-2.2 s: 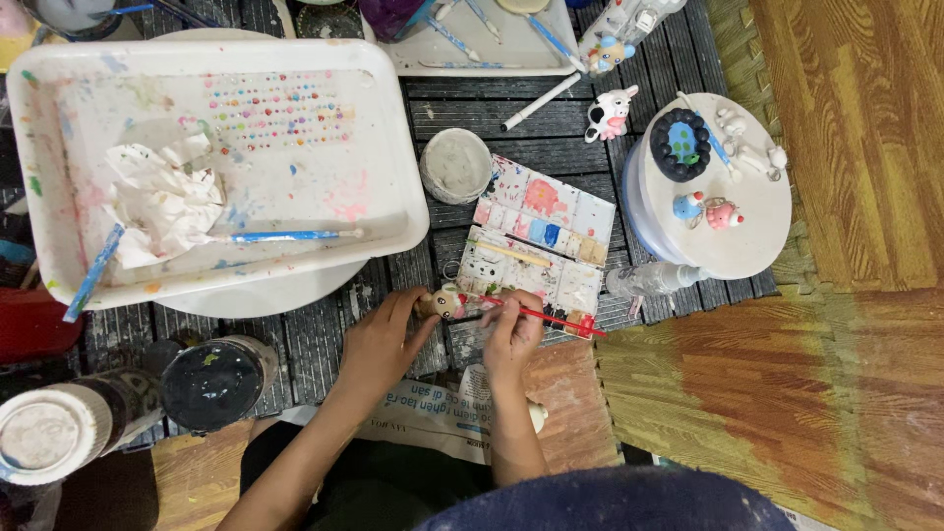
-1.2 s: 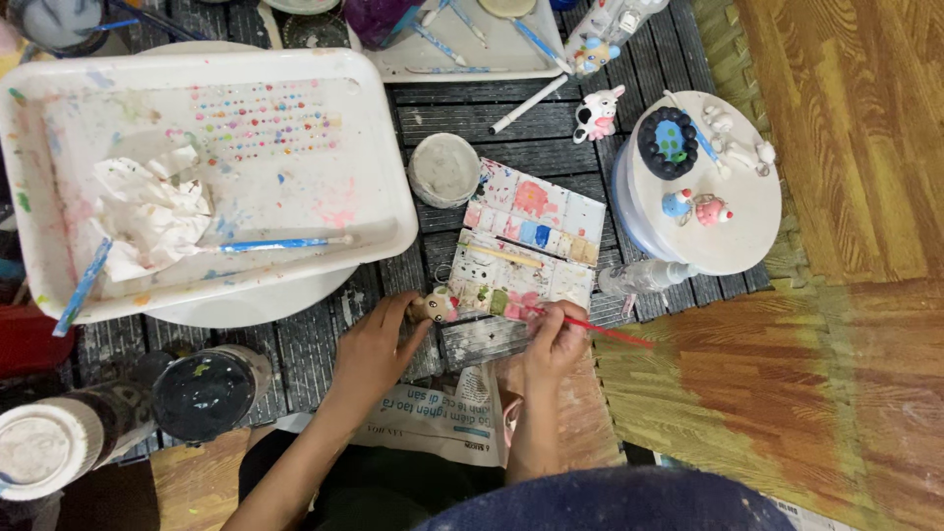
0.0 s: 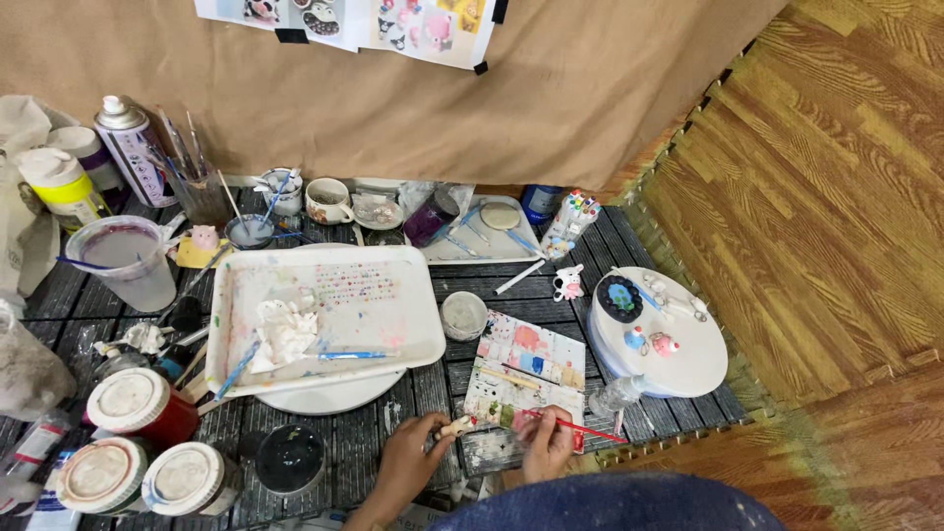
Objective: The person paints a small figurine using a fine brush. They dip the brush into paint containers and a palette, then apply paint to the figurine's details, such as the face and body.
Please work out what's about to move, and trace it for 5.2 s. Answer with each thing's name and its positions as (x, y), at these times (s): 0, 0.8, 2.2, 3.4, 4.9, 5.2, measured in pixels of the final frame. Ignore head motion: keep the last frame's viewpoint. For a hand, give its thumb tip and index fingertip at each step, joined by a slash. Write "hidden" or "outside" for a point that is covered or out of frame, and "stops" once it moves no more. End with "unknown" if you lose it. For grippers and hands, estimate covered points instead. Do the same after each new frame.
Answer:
small tan animal figurine: (459, 426) (458, 435) (442, 450) (443, 459) stops
red-handled fine paintbrush: (569, 425) (546, 432) (531, 432) (527, 424) (527, 429) (520, 430)
right hand: (549, 414)/(540, 413) (524, 421)/(522, 421) (506, 429)/(502, 435) (509, 427)/(503, 433) (505, 430)/(502, 438) (491, 436)/(490, 444)

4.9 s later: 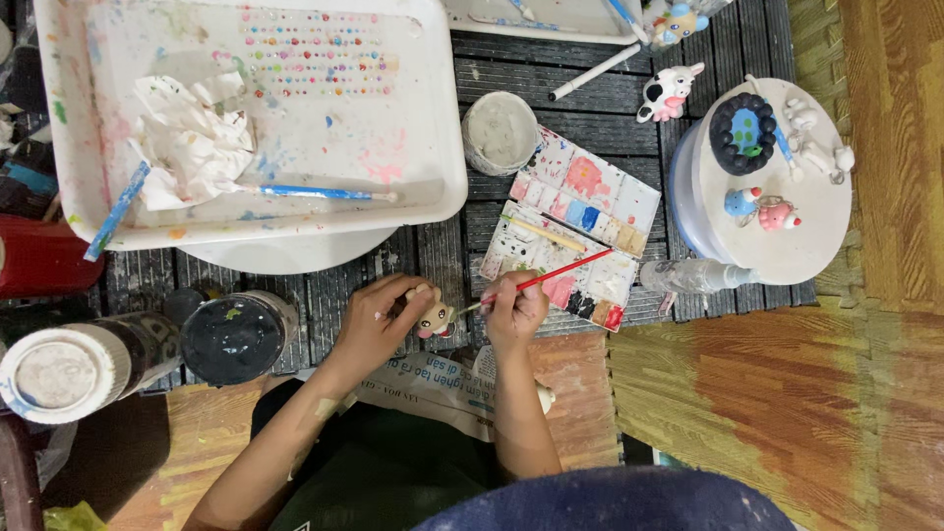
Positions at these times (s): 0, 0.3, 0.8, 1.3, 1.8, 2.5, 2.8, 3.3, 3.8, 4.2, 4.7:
small tan animal figurine: (432, 316) (432, 317) (432, 316) (427, 312) (426, 295) (431, 294) (431, 294) (428, 292) (424, 303) stops
red-handled fine paintbrush: (537, 279) (526, 277) (533, 276) (635, 306) (616, 286) (613, 285) (616, 287) (627, 293) (547, 281) (543, 295) (547, 300)
left hand: (428, 295)/(431, 287) (429, 297)/(432, 287) (429, 297)/(431, 287) (417, 294)/(425, 282) (406, 287)/(415, 270) (411, 292)/(418, 267) (411, 292)/(417, 266) (410, 297)/(415, 268) (416, 297)/(427, 279) stops
right hand: (509, 279)/(505, 286) (491, 282)/(488, 289) (509, 275)/(502, 285) (595, 292)/(591, 294) (576, 275)/(577, 280) (576, 273)/(574, 277) (580, 273)/(579, 277) (591, 277)/(588, 281) (514, 279)/(507, 286) (509, 291)/(504, 296) (514, 291)/(507, 294)

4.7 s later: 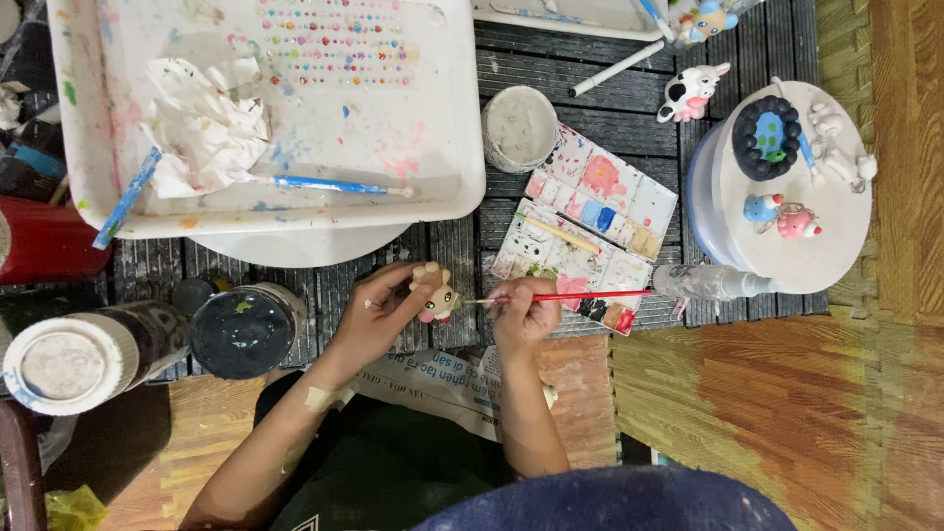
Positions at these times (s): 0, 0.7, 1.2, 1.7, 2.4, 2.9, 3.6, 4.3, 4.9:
small tan animal figurine: (437, 298) (437, 298) (438, 300) (439, 301) (426, 288) stops
red-handled fine paintbrush: (558, 296) (545, 293) (549, 285) (555, 283) (544, 308) (549, 298) (550, 296) (535, 295) (538, 289)
left hand: (428, 288)/(435, 270) (429, 290)/(436, 270) (430, 293)/(435, 271) (429, 294)/(437, 276) (409, 280)/(422, 259) (414, 282)/(425, 262) (412, 281)/(423, 260) stops
right hand: (525, 287)/(517, 290) (509, 286)/(503, 291) (513, 280)/(506, 285) (528, 273)/(516, 280) (507, 296)/(514, 295) (513, 284)/(518, 285) (513, 282)/(517, 285) (501, 291)/(504, 290) (502, 285)/(505, 285)

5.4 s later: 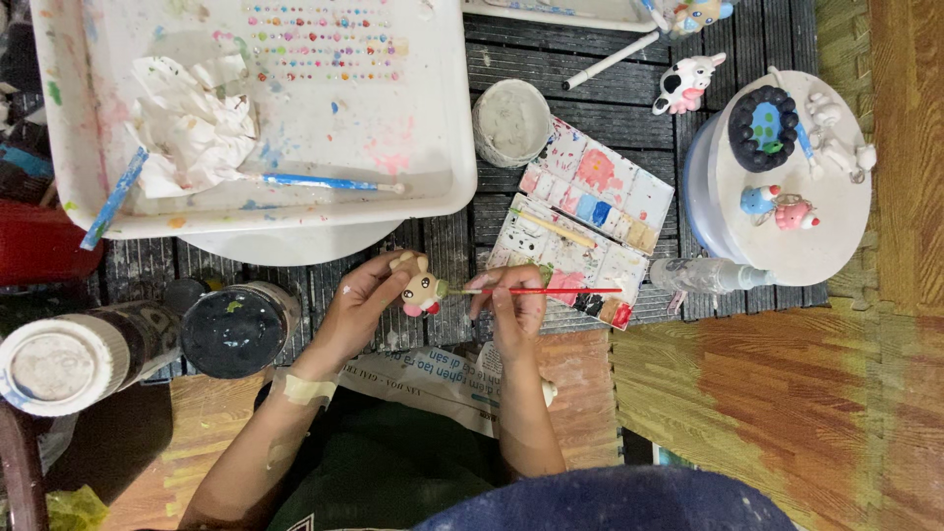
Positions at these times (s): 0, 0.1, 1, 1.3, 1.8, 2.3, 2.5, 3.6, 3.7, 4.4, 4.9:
red-handled fine paintbrush: (534, 291) (534, 290) (571, 300) (644, 313) (620, 299) (556, 300) (545, 301) (543, 287) (544, 286) (545, 289) (548, 298)
left hand: (402, 276)/(415, 254) (403, 275)/(416, 255) (404, 275)/(415, 252) (402, 273)/(412, 249) (411, 282)/(417, 250) (410, 284)/(416, 249) (412, 287)/(416, 249) (423, 298)/(430, 258) stops
right hand: (500, 284)/(501, 285) (502, 283)/(502, 284) (535, 277)/(532, 283) (602, 285)/(601, 285) (581, 279)/(582, 281) (523, 291)/(510, 289) (512, 294)/(499, 289) (508, 280)/(494, 281) (508, 279)/(495, 280) (515, 279)/(498, 282) (519, 284)/(508, 282)

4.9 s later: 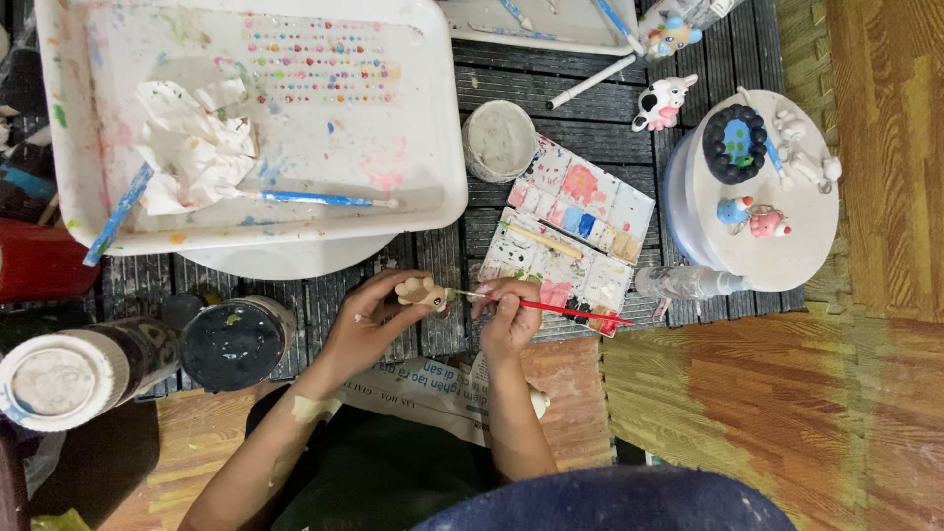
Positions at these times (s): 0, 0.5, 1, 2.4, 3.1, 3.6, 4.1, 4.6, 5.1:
red-handled fine paintbrush: (541, 307) (539, 305) (548, 296) (529, 340) (495, 354) (493, 372) (503, 380) (607, 306) (563, 340)
left hand: (424, 311)/(427, 276) (426, 311)/(431, 278) (425, 310)/(429, 277) (409, 296)/(404, 250) (425, 330)/(415, 254) (431, 343)/(424, 263) (423, 326)/(419, 263) (406, 330)/(410, 276) (427, 339)/(415, 276)
right hand: (513, 294)/(502, 292) (509, 293)/(498, 291) (520, 283)/(506, 288) (515, 294)/(508, 283) (463, 310)/(484, 298) (450, 332)/(478, 331) (512, 354)/(512, 322) (568, 292)/(565, 290) (528, 329)/(525, 318)

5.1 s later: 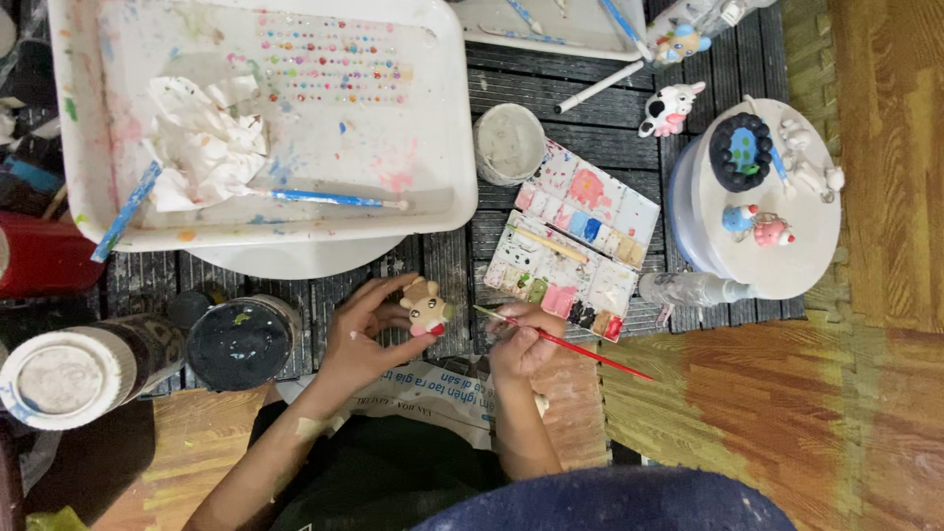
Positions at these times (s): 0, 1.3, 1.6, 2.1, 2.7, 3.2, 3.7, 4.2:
red-handled fine paintbrush: (563, 342) (541, 335) (540, 335) (547, 331) (541, 314) (536, 303) stops
right hand: (529, 331)/(526, 320) (503, 326)/(494, 321) (503, 327)/(495, 322) (511, 319)/(501, 316) (499, 308)/(495, 310) (490, 302)/(492, 308) stops

